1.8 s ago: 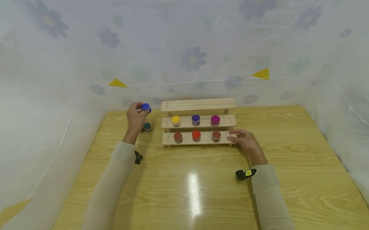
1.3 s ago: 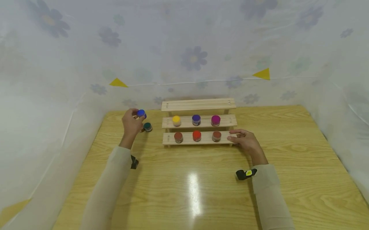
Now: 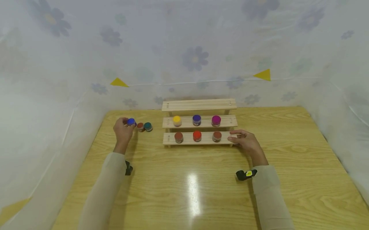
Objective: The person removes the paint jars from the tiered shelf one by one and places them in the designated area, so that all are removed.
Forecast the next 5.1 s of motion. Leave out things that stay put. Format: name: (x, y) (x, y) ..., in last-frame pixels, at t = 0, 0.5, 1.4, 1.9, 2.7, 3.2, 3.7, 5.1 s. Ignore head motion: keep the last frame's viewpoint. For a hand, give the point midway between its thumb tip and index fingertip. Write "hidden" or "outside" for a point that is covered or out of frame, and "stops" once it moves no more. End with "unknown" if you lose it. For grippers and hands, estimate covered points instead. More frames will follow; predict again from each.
left hand: (132, 121) (133, 124) (134, 125) (132, 126) (143, 117) (153, 115) (163, 115) (180, 120)

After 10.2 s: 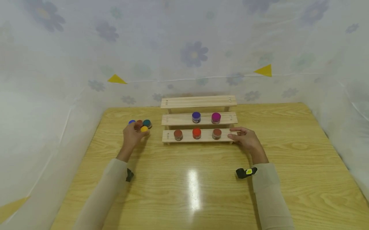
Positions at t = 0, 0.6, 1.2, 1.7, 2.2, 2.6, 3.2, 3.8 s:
left hand: (147, 129) (146, 124) (155, 115) (168, 112) (181, 113) (192, 115) (198, 117) (198, 117)

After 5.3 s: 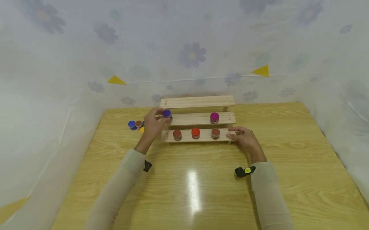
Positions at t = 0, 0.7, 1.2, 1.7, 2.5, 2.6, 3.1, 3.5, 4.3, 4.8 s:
paint jar with dark indigo lid: (167, 115) (152, 117) (143, 120) (136, 121) (133, 126) (133, 127) (135, 129) (135, 130) stops
left hand: (169, 115) (154, 117) (145, 119) (138, 121) (135, 127) (135, 128) (136, 129) (136, 130) (137, 131) (137, 127)

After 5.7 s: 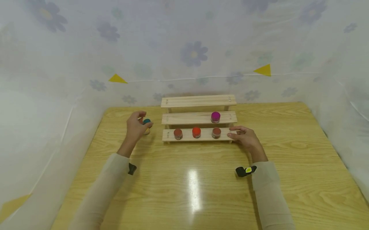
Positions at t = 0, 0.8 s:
left hand: (151, 118) (170, 119)

